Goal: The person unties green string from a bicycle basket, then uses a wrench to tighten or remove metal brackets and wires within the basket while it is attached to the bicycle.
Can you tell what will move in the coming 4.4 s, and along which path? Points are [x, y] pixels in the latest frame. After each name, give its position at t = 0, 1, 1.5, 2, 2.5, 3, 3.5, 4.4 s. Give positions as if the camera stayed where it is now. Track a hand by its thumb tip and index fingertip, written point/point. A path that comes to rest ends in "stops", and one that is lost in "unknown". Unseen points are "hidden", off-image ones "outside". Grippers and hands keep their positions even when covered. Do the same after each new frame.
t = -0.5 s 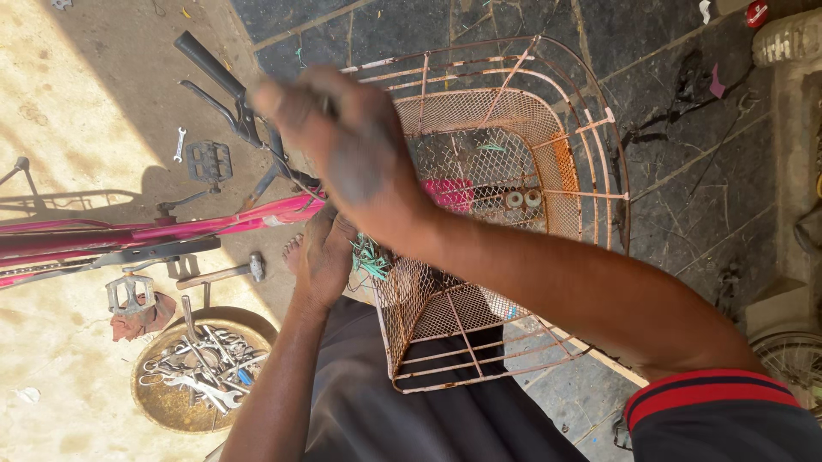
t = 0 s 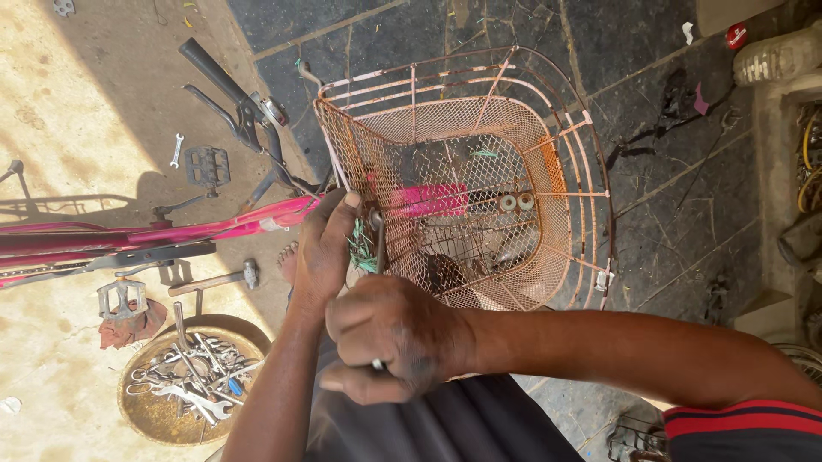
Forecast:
steel ring wrench: [381, 263] [387, 283] [401, 231] [388, 152] [356, 203] [378, 277] [400, 176] [365, 254]
rusty wire bicycle basket: [462, 205] [466, 207] [475, 209] [468, 215] [477, 217] [469, 212] stops
left hand: [350, 199]/[359, 211] [333, 144]/[347, 177] [315, 140]/[350, 186] [312, 145]/[350, 191] [328, 145]/[363, 176] [324, 132]/[354, 175] [320, 139]/[348, 178] [323, 135]/[345, 170]
right hand: [342, 382]/[390, 357] [386, 416]/[403, 372] [362, 374]/[412, 325] outside/[396, 78] [346, 100]/[356, 170] [341, 419]/[381, 372] [404, 33]/[428, 127] [288, 385]/[319, 352]

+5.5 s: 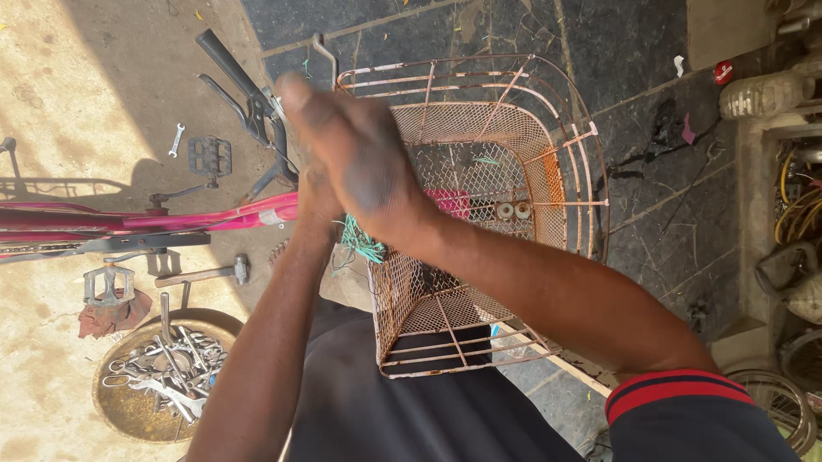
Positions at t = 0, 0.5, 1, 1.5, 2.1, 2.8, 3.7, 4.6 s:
long offset ring wrench: [334, 80] [338, 86] [340, 85] [342, 83] [328, 101] [310, 123] [363, 77] [334, 89]
steel ring wrench: hidden hidden hidden hidden hidden [467, 130] hidden outside
rusty wire bicycle basket: [471, 212] [473, 216] [474, 219] [470, 216] [467, 207] [456, 203] [469, 171] [494, 127]
left hand: [337, 136]/[356, 159] [371, 163]/[356, 142] [358, 116]/[384, 142] [349, 126]/[370, 153] [352, 137]/[373, 150] [332, 152]/[347, 170] [408, 139]/[389, 129] [382, 121]/[369, 131]
right hand: [302, 91]/[329, 156] [351, 180]/[364, 223] [382, 295]/[393, 302] [381, 322]/[400, 317] [411, 341]/[438, 326] [525, 22]/[506, 45] [471, 339]/[483, 340] outside

